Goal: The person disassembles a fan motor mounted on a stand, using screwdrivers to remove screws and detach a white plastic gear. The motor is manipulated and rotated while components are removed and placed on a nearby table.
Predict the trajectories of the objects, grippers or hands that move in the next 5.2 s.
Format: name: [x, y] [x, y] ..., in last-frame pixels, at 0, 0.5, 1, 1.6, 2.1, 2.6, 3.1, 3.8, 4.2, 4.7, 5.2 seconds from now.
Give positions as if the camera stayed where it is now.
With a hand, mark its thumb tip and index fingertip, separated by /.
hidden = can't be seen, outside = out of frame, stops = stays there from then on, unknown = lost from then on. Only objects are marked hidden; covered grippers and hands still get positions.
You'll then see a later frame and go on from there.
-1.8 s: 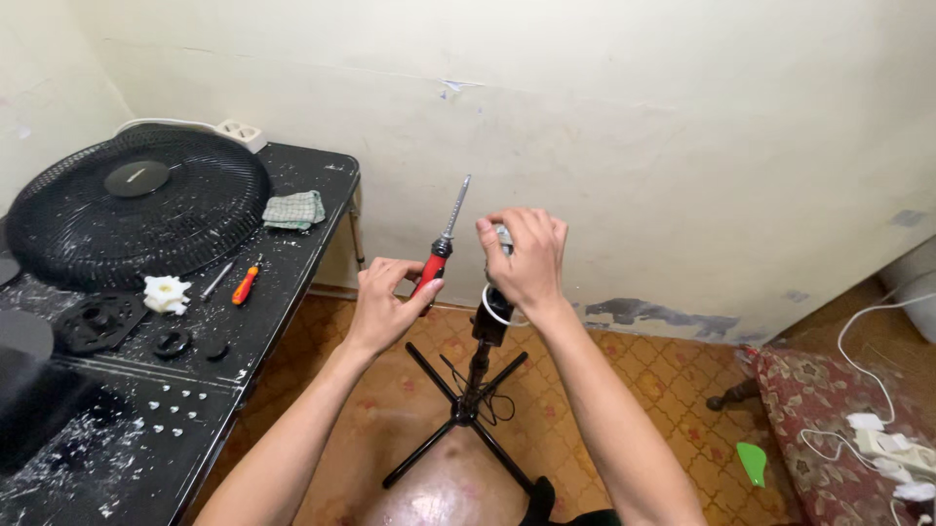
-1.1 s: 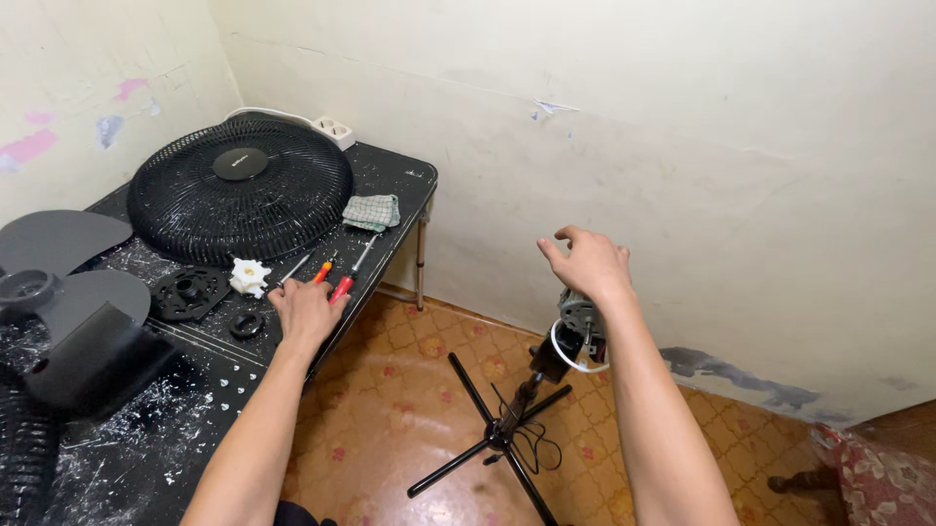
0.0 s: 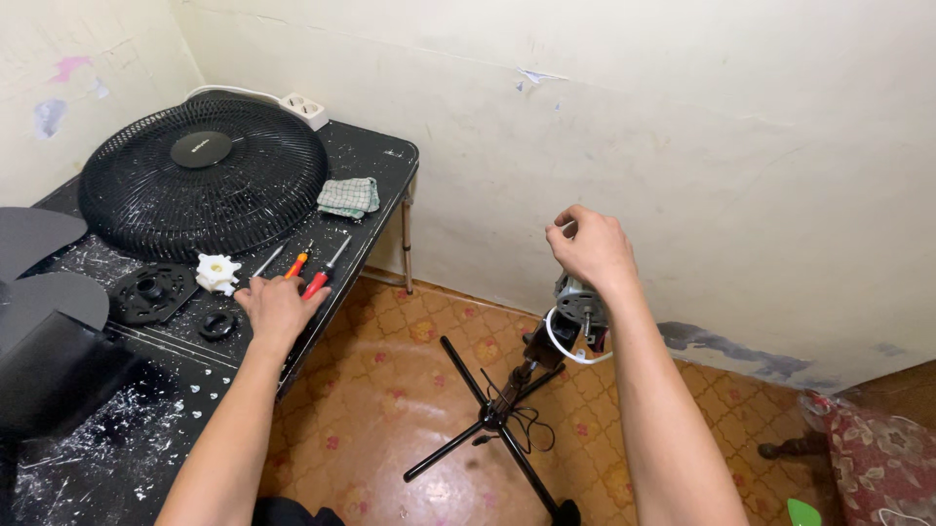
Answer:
small orange and red screwdriver: [298, 263] [298, 263] [293, 253] [373, 246] [531, 290] [653, 366] [685, 387] [664, 369] [654, 368] [674, 364] [650, 390]
silver fan motor on black stand: [582, 297] [596, 295] [599, 296] [607, 299] [606, 305] [606, 305] [615, 301] stops
left hand: [323, 292]/[302, 287] [283, 276]/[270, 276] [287, 268]/[274, 267] [363, 261]/[356, 250] [521, 319]/[519, 303] [630, 399]/[632, 370] [625, 336]/[638, 267] [640, 334]/[651, 291] [638, 336]/[649, 293] [635, 333]/[640, 288] [629, 326]/[632, 254]
right hand: [552, 230]/[562, 223] [580, 248]/[585, 246] [611, 242]/[603, 247] [646, 255]/[640, 257] [623, 358]/[616, 348] [647, 384]/[635, 367] [684, 407]/[669, 393] [675, 382]/[649, 355] [660, 377]/[637, 354] [653, 373]/[657, 342] [636, 392]/[637, 367]

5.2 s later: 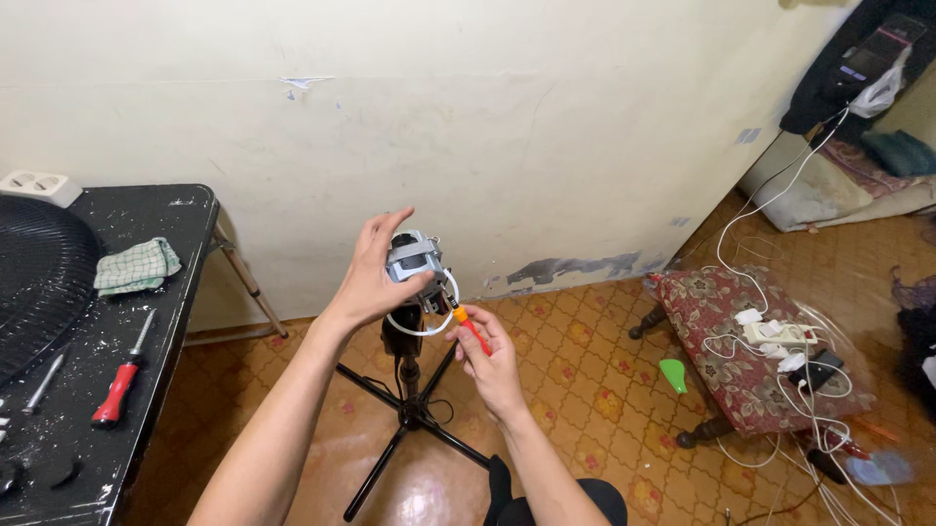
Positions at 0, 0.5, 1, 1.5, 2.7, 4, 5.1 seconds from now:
small orange and red screwdriver: [467, 323] [446, 340] [462, 343] [457, 332] [464, 310] stops
silver fan motor on black stand: [414, 262] [414, 265] [414, 254] [385, 243] [418, 263] [420, 265] [413, 258]
left hand: [427, 276]/[404, 212] [397, 307]/[388, 276] [423, 333]/[412, 288] [424, 309]/[389, 299] [415, 306]/[396, 295] [416, 307]/[404, 300] [430, 300]/[399, 293]
right hand: [461, 330]/[459, 308] [449, 352]/[446, 342] [463, 351]/[459, 337] [457, 342]/[452, 327] [469, 312]/[465, 307] [469, 310]/[464, 299] [500, 299]/[490, 334]

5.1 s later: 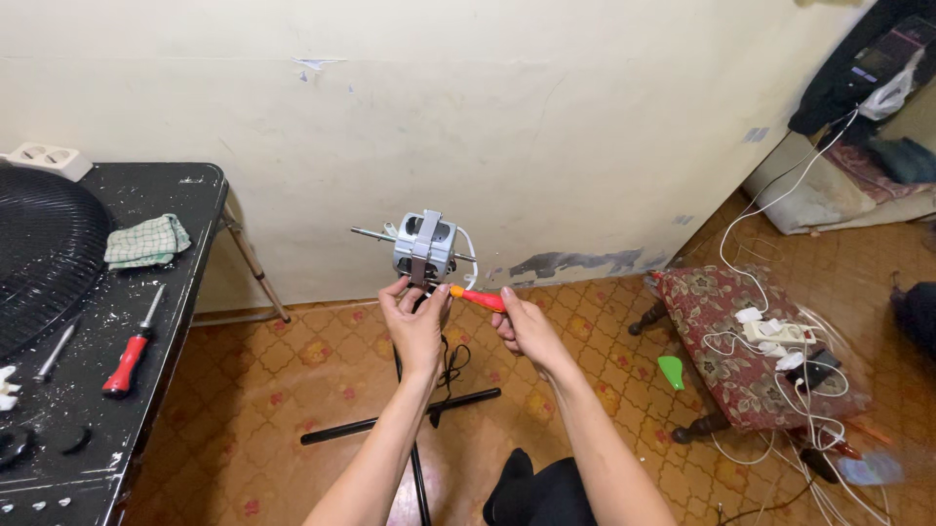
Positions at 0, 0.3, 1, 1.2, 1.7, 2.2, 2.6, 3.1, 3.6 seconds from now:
small orange and red screwdriver: [474, 297] [478, 297] [473, 293] [467, 294] [462, 300] [462, 300] [459, 301] [455, 305] [452, 305]
left hand: [440, 288]/[409, 280] [435, 297]/[410, 277] [390, 291]/[415, 288] [383, 291]/[411, 289] [376, 288]/[405, 289] [373, 286]/[404, 289] stops
right hand: [509, 289]/[498, 324] [497, 309]/[496, 303] [475, 302]/[482, 291] [470, 303]/[473, 290] [460, 305]/[469, 297] [461, 307]/[470, 300] [457, 307]/[463, 293] [452, 310]/[456, 296] [449, 315]/[444, 296]

